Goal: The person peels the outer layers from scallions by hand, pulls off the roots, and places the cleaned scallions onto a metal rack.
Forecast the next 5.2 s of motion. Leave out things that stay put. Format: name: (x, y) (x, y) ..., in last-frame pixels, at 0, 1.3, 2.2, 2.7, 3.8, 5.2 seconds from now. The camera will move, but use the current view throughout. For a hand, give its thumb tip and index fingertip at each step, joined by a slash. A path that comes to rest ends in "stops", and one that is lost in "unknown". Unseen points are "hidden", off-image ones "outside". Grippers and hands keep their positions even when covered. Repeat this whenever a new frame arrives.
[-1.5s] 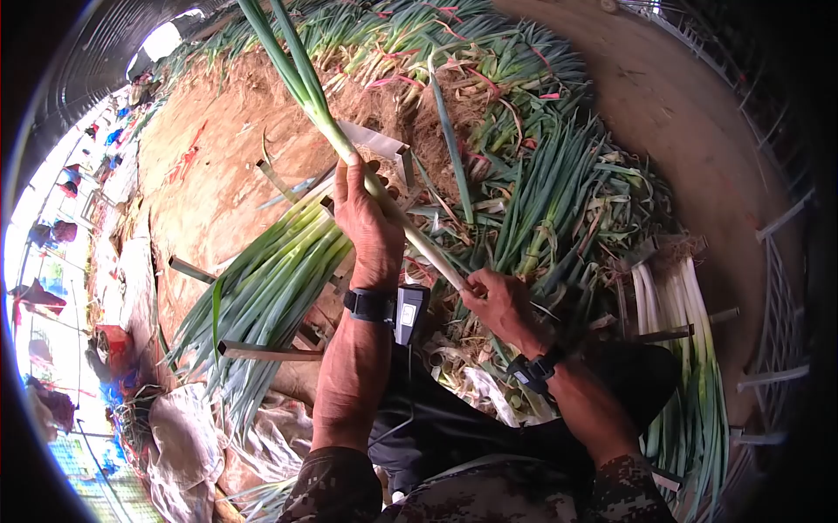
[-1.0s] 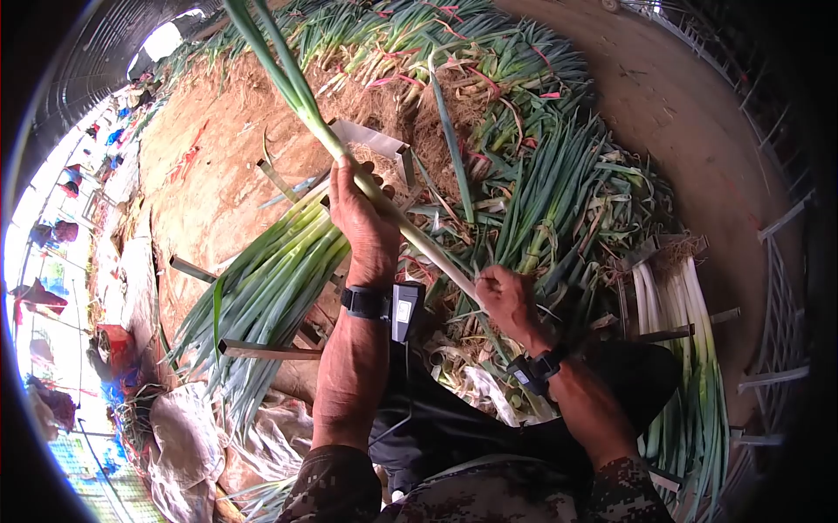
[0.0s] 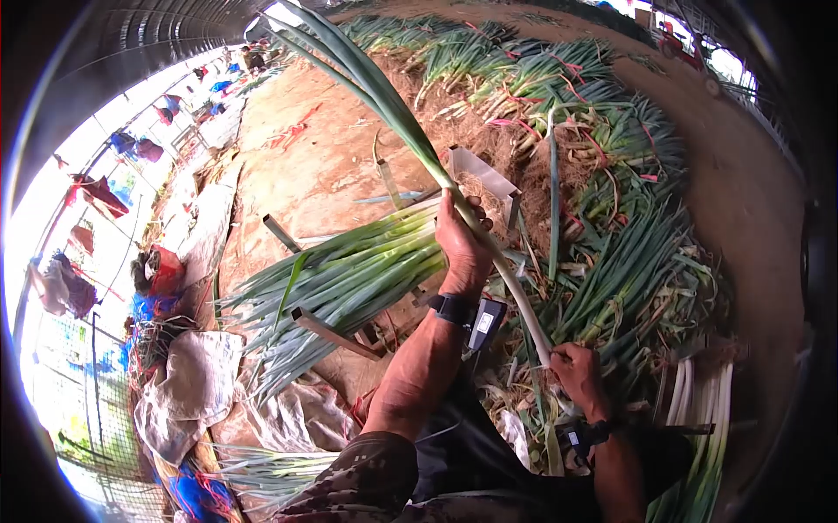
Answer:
long scallion with white stalk: (445, 183) (440, 192) (377, 238) (360, 238) (365, 228) hidden
left hand: (441, 193)/(460, 196) (445, 190)/(461, 180) (370, 239)/(376, 241) (361, 242)/(360, 244) (360, 241)/(366, 232) (561, 345)/(554, 336)
right hand: (554, 355)/(553, 353) (544, 377)/(542, 373) (549, 391)/(549, 387) (544, 400)/(543, 399) (525, 392)/(526, 399) (665, 325)/(661, 314)

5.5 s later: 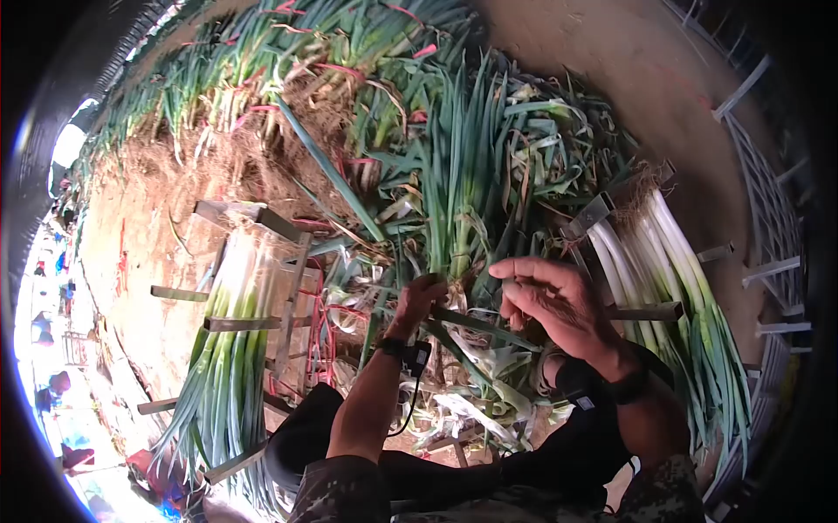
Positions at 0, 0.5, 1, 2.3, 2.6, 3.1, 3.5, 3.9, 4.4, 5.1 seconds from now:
thin scallion: (437, 235) (469, 230) (491, 303) (259, 297) (188, 368) (205, 375) (212, 373) (172, 379) outside hidden
left hand: (444, 285)/(444, 285) (456, 339)/(461, 317) (425, 344)/(433, 330) (226, 320)/(275, 308) (133, 329)/(143, 304) (160, 346)/(178, 328) (165, 379)/(171, 358) (135, 378)/(143, 369) outside (154, 498)/(147, 479)
right hand: (509, 289)/(494, 274) (490, 260)/(477, 239) (481, 319)/(449, 302) (430, 410)/(425, 389) (417, 450)/(419, 434) (412, 436)/(407, 420) (483, 383)/(472, 363) (448, 403)/(437, 379) (443, 407)/(434, 392) (422, 384)/(419, 358)

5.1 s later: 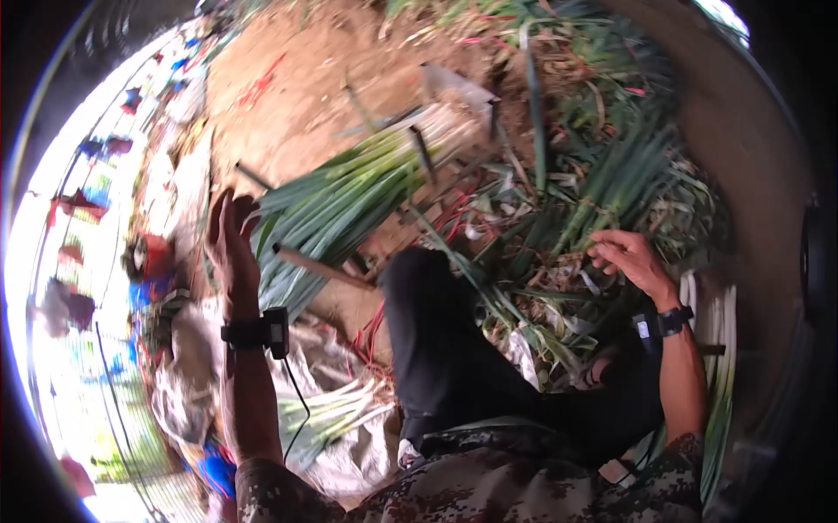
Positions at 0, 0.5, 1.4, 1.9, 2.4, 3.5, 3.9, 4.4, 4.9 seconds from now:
thick leafy scallion: hidden (652, 189) (667, 163) (760, 189) (784, 216) (595, 63) (659, 68) (675, 65) (656, 80)
left hand: (226, 204)/(234, 188) (571, 217)/(576, 217) (608, 228)/(605, 230) (643, 229)/(637, 247) (574, 244)/(574, 251) (559, 113)/(566, 111) (585, 123)/(597, 126) (594, 127)/(596, 136) (607, 147)/(599, 151)
right hand: (603, 244)/(594, 238) (680, 232)/(669, 220) (687, 218)/(676, 211) (671, 195)/(667, 188) (689, 208)/(679, 209) (598, 239)/(605, 209) (603, 203)/(606, 203) (622, 199)/(607, 213) (602, 201)/(604, 192)

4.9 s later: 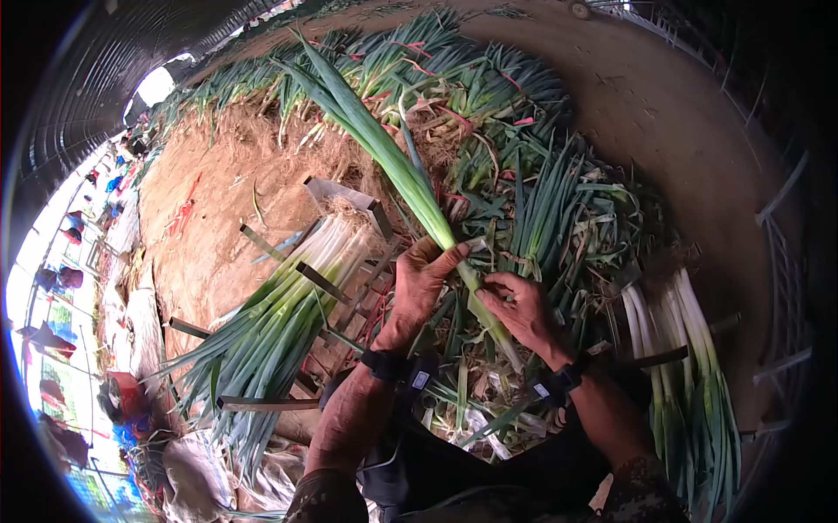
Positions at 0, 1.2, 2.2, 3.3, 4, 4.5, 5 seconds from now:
thick leafy scallion: (432, 220) (437, 232) (408, 230) (373, 237) (335, 244) (330, 254) (333, 251)
left hand: (464, 247)/(462, 249) (447, 255)/(459, 235) (401, 235)/(427, 231) (347, 234)/(394, 227) (324, 239)/(366, 226) (290, 246)/(334, 225) (300, 247)/(329, 230)
right hand: (482, 296)/(485, 281) (466, 300)/(472, 282) (443, 294)/(449, 296) (438, 322)/(438, 316) (445, 339)/(442, 329) (423, 334)/(421, 324) (416, 322)/(416, 311)

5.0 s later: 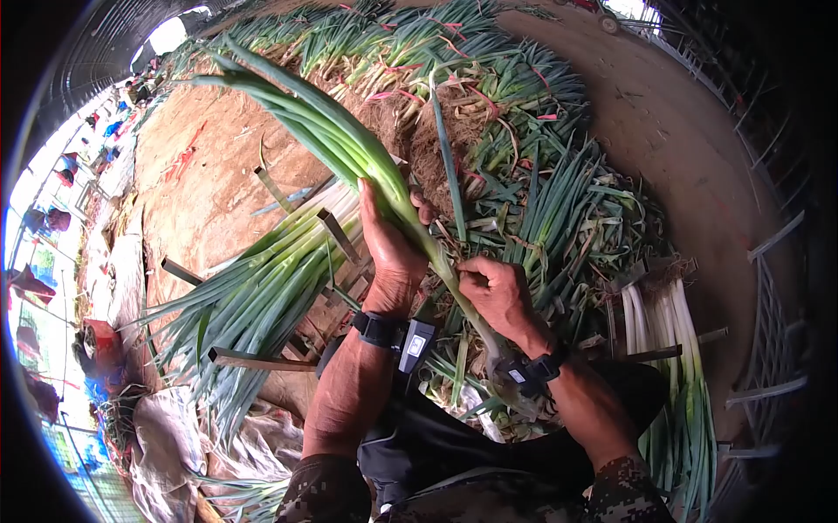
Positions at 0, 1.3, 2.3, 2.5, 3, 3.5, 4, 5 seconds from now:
thick leafy scallion: (390, 190) (383, 193) (382, 194) (378, 197) (356, 194) (320, 208) (325, 218) (298, 236)
left hand: (359, 179)/(392, 166) (350, 181)/(403, 176) (354, 181)/(406, 180) (349, 181)/(401, 179) (327, 181)/(380, 173) (281, 191)/(324, 172) (285, 187)/(322, 173) (243, 227)/(272, 200)
right hand: (461, 276)/(460, 266) (458, 277)/(454, 265) (446, 274)/(447, 258) (470, 276)/(463, 272) (462, 311)/(470, 301) (530, 347)/(530, 334) (486, 333)/(482, 323) (544, 331)/(544, 324)

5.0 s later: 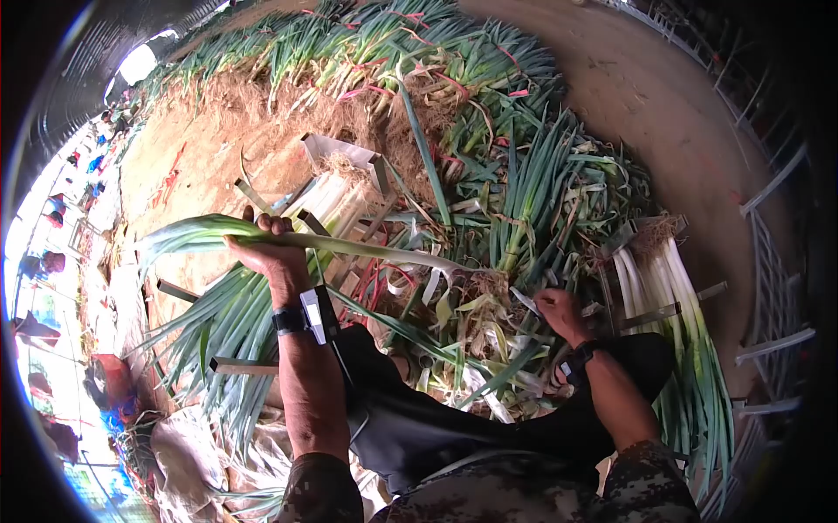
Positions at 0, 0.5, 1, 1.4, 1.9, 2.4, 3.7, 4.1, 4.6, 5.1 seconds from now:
thick leafy scallion: (278, 238) (285, 241) (290, 240) (279, 239) (293, 250) (292, 245) (186, 200) (229, 247) (255, 253) (262, 252)
left hand: (225, 236)/(249, 207) (231, 240)/(253, 214) (235, 230)/(261, 205) (241, 232)/(264, 215) (253, 229)/(274, 221) (243, 222)/(266, 212) (165, 205)/(179, 196) (214, 253)/(224, 251) (265, 263)/(259, 254) (270, 268)/(273, 258)
right hand: (535, 303)/(534, 297) (450, 288)/(451, 306) (505, 322)/(510, 304) (486, 310)/(486, 314) (495, 344)/(500, 342) (536, 351)/(537, 327) (480, 351)/(476, 336) (477, 350)/(476, 342) (467, 345)/(467, 338) (473, 350)/(474, 347)

